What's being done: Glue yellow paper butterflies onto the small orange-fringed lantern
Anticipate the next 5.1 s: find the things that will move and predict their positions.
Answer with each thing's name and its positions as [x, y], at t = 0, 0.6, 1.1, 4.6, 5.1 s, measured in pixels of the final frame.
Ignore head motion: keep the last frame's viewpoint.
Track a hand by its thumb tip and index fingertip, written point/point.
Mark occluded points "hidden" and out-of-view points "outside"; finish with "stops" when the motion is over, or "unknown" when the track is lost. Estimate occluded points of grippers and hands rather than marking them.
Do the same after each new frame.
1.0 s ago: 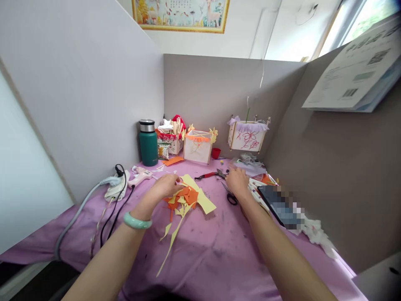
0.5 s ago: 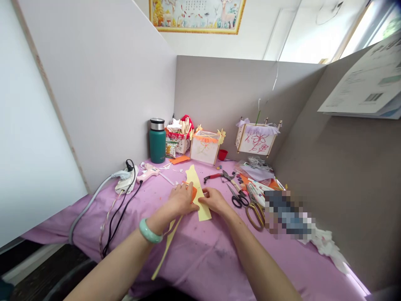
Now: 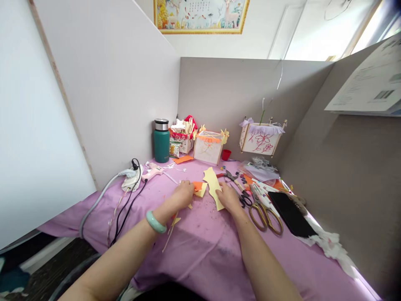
bunch of yellow and orange paper scraps: [183, 204] [186, 208] [186, 211] [90, 298] [90, 298]
left hand: [191, 194]/[192, 190] [205, 206]/[200, 195] [199, 200]/[198, 198] unknown
right hand: [219, 190]/[217, 186] [213, 194]/[209, 187] [216, 193]/[213, 185] [213, 193]/[214, 187] [214, 186]/[211, 180]

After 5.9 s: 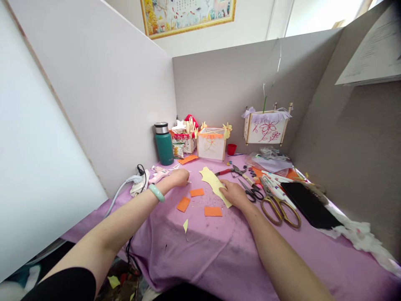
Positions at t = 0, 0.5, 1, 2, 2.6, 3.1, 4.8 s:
orange paper rectangle: [197, 192] [197, 192] [197, 192] [204, 191] [208, 197] hidden hidden
left hand: [187, 182]/[186, 181] [169, 202]/[176, 198] [184, 207]/[190, 197] [198, 196]/[200, 190] [206, 199]/[207, 197] [211, 216]/[216, 215] unknown

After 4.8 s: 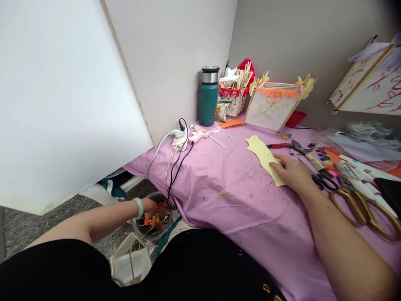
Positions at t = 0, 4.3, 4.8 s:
large yellow paper piece: [266, 159] [245, 175] [299, 175]
right hand: [272, 163]/[271, 155] [256, 175]/[251, 172] [317, 197]/[312, 197]

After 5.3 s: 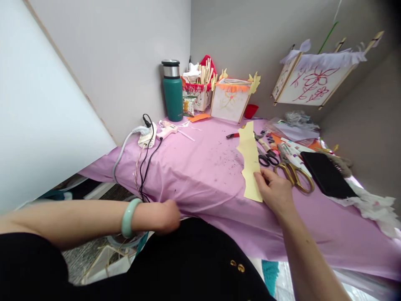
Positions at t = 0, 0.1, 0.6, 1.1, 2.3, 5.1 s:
large yellow paper piece: [250, 161] [251, 162] [248, 163] [245, 162] [215, 139] [215, 139]
black-handled scissors: [268, 157] [268, 157] [268, 157] [268, 157] [287, 147] hidden
red-handled pruning shears: [235, 135] [235, 135] [235, 135] [235, 135] [252, 130] [240, 139]
left hand: [173, 230]/[175, 233] [158, 228]/[157, 231] [172, 220]/[172, 219] [192, 226]/[187, 221] [238, 134]/[235, 132] unknown
right hand: [257, 175]/[255, 175] [256, 175]/[255, 176] [255, 176]/[255, 180] [253, 173]/[251, 177] [291, 149]/[293, 148] unknown

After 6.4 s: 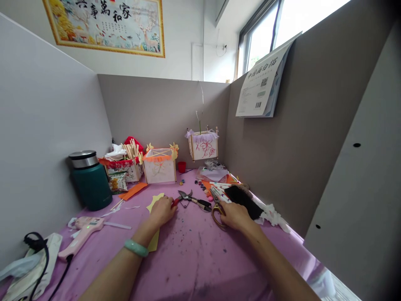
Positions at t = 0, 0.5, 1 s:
gold-handled scissors: [219, 212] [215, 192] [212, 176]

